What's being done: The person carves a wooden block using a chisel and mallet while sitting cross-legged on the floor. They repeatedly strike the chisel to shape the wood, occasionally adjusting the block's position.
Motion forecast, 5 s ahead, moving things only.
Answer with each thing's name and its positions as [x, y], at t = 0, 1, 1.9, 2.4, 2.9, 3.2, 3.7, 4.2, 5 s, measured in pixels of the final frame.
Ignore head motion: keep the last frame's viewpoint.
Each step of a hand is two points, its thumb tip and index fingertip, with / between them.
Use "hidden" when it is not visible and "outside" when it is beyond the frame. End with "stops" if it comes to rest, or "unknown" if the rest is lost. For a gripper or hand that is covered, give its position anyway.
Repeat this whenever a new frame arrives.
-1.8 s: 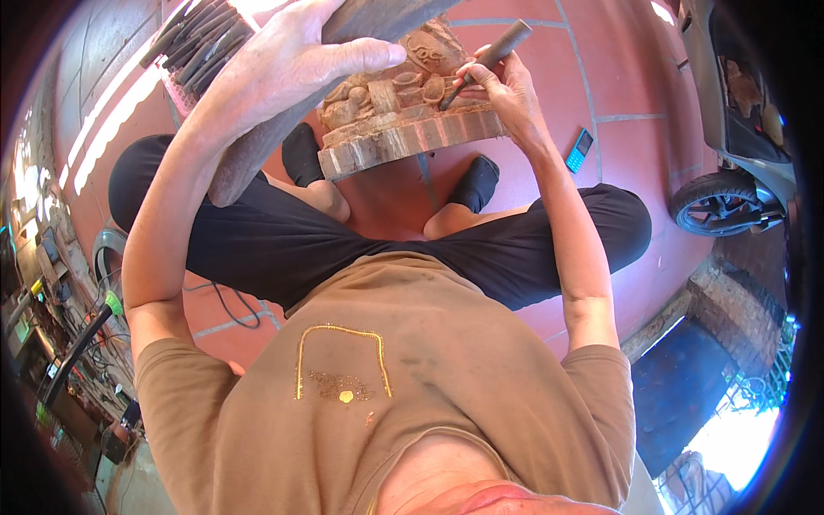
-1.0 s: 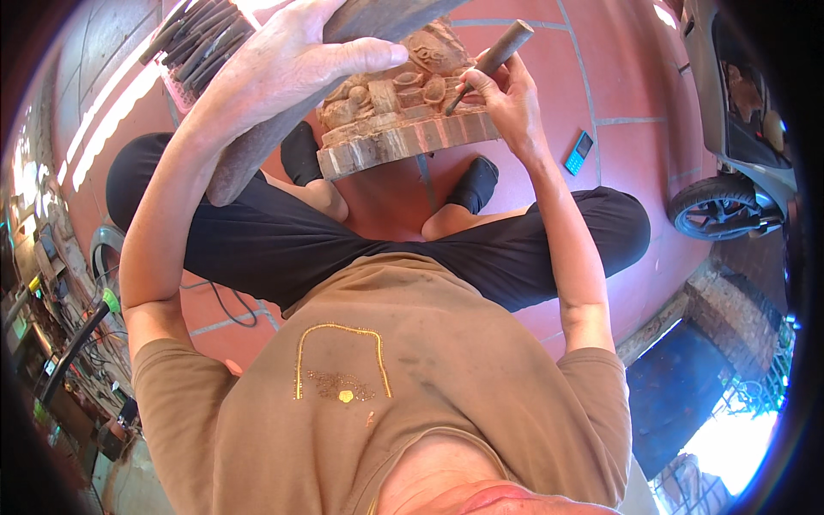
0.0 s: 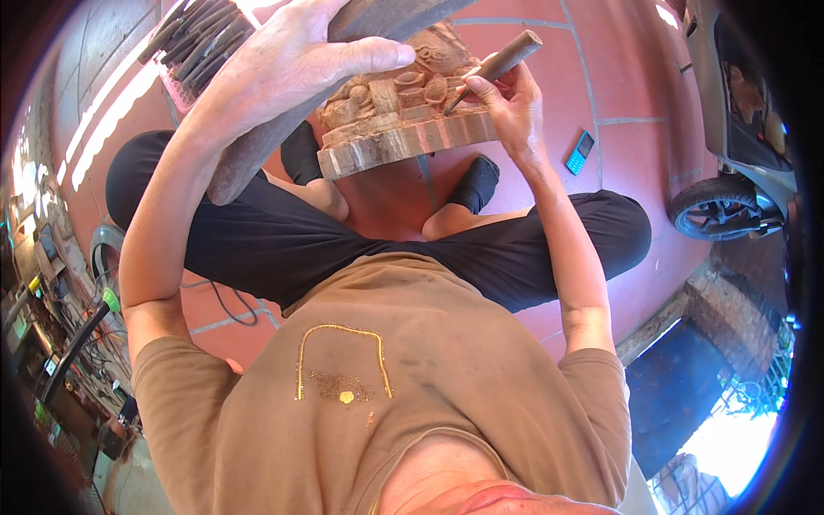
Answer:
long wooden mallet stick: [342, 41] [348, 35] [342, 40] [338, 33] [386, 60] [291, 9] [339, 36] [335, 25] [387, 58]
wooden-handled chisel: [489, 71] [496, 71] [498, 70] [474, 71] [457, 82] [461, 73] [507, 70] [468, 77] [474, 81]
left hand: [409, 58]/outside [411, 58]/[386, 5] [408, 57]/[375, 9] [394, 52]/outside [386, 92]/[382, 36] [420, 48]/outside [403, 63]/[369, 2] [415, 58]/outside [399, 101]/[381, 34]
right hand: [468, 79]/[476, 63] [481, 75]/[486, 62] [475, 81]/[484, 54] [453, 91]/[455, 62] [444, 95]/[445, 73] [444, 95]/[446, 74] [479, 74]/[492, 57] [449, 96]/[451, 71] [458, 92]/[464, 75]

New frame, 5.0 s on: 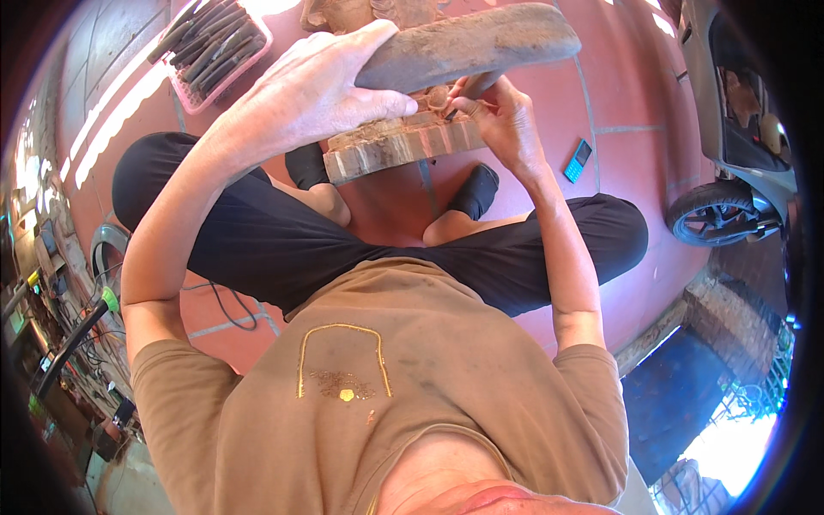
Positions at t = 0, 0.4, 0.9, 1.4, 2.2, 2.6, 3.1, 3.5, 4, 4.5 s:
long wooden mallet stick: [393, 64] [392, 44] [395, 60] [397, 60] [350, 20] [399, 57] [401, 50] [368, 20] [406, 52] [401, 48]
wooden-handled chisel: [474, 89] [493, 83] [458, 85] [464, 83] [474, 77] [465, 80] [474, 76] [503, 70] [471, 79] [479, 75]
left hand: [404, 105]/[388, 42] [412, 86]/[377, 25] [405, 101]/[393, 36] [409, 101]/[394, 41] [423, 51]/outside [416, 94]/[393, 42] [417, 89]/[394, 28] [438, 45]/outside [419, 91]/[405, 27] [415, 84]/[398, 31]
right hand: [459, 99]/[464, 83] [470, 95]/[475, 79] [449, 100]/[454, 85] [447, 101]/[454, 85] [460, 96]/[461, 77] [451, 99]/[458, 82] [461, 91]/[467, 75] [483, 81]/[486, 65] [458, 96]/[463, 77] [468, 93]/[471, 76]

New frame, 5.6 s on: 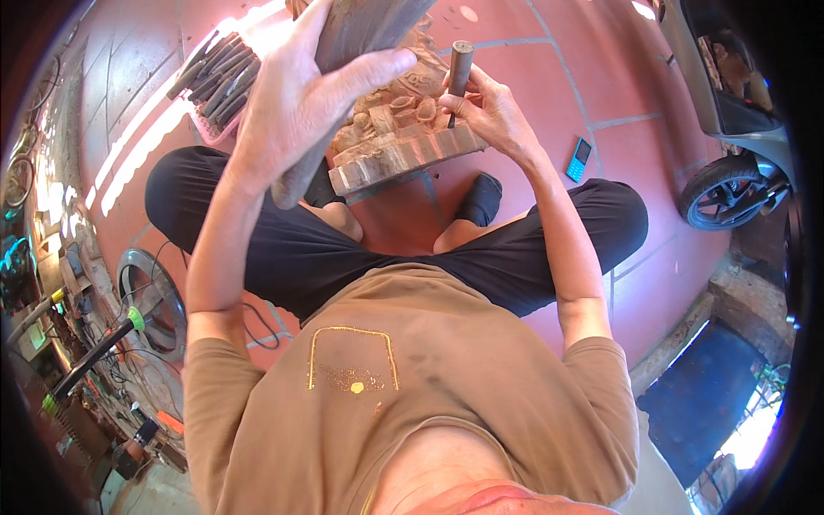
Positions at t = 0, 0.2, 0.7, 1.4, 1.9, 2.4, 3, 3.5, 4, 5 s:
long wooden mallet stick: [345, 44] [396, 81] [388, 76] [358, 58] [367, 80] [364, 91] [287, 29] [333, 55] [338, 82] [364, 88]
wooden-handled chisel: [457, 82] [449, 88] [440, 85] [441, 86] [440, 87] [452, 83] [431, 86] [423, 92] stops
left hand: [408, 58]/[383, 19] [413, 109]/[378, 75] [401, 107]/[369, 73] [391, 83]/[371, 60] [398, 109]/[372, 73] [391, 118]/[359, 83] [375, 30]/outside [371, 81]/[347, 47] [366, 114]/[340, 90] [385, 112]/[357, 79]
right hand: [442, 98]/[445, 84] [435, 97]/[440, 82] [432, 105]/[436, 89] [429, 101]/[435, 87] [427, 104]/[435, 87] [434, 98]/[439, 86] [414, 104]/[420, 90] [409, 109]/[419, 97] [414, 103]/[417, 93] [410, 107]/[412, 99]

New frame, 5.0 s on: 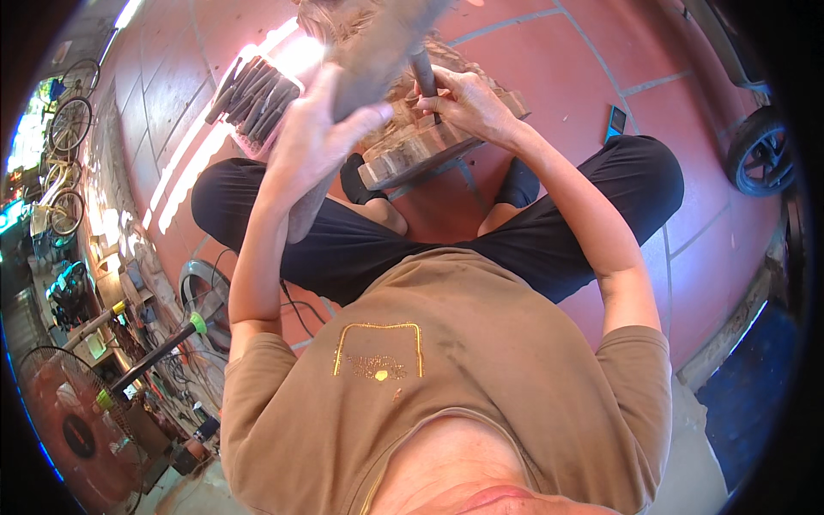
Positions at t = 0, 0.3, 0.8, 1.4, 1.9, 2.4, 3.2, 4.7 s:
long wooden mallet stick: [360, 88] [321, 78] [349, 101] [326, 75] [357, 81] [363, 92] [316, 102] [320, 106]
wooden-handled chisel: [426, 80] [419, 89] [430, 77] [428, 77] [424, 81] [425, 91] [429, 82] [444, 79]
left hand: [381, 105]/[355, 81] [351, 100]/[334, 80] [368, 129]/[343, 98] [356, 93]/[338, 70] [373, 108]/[354, 87] [372, 121]/[355, 99] [324, 82]/[336, 86] [332, 85]/[342, 85]

